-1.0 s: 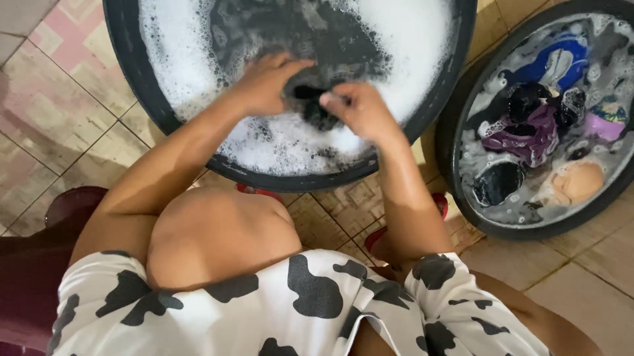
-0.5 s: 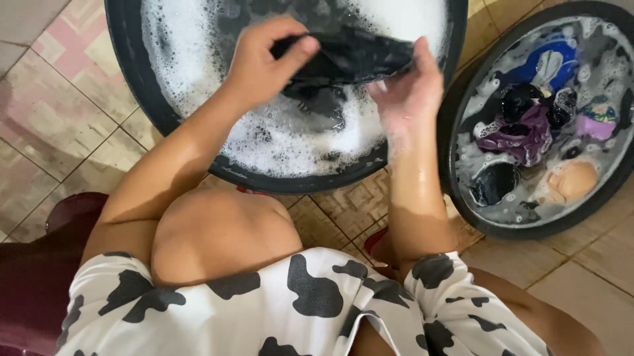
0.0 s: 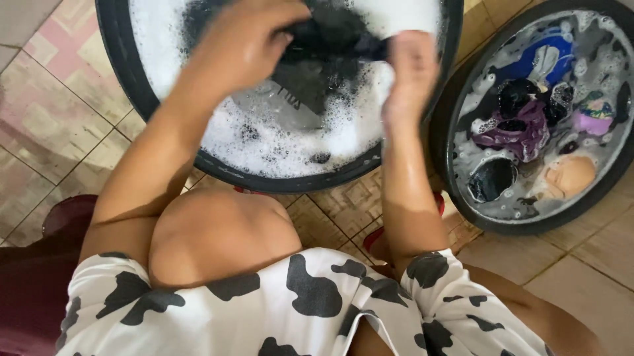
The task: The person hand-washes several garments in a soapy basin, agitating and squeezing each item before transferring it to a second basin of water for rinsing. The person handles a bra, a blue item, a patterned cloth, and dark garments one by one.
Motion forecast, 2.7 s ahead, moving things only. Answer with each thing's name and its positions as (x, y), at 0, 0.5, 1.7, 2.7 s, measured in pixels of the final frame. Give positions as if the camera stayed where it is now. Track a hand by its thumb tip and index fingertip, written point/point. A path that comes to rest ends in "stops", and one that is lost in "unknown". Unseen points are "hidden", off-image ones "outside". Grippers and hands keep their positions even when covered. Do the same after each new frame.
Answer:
small black garment: (332, 44) (303, 89) (307, 111) (411, 76)
left hand: (282, 41)/(294, 21) (279, 78)/(277, 67) (320, 114)/(316, 104) (269, 52)/(269, 52)
right hand: (389, 45)/(387, 48) (317, 70)/(308, 70) (306, 65)/(284, 66) (416, 88)/(407, 50)

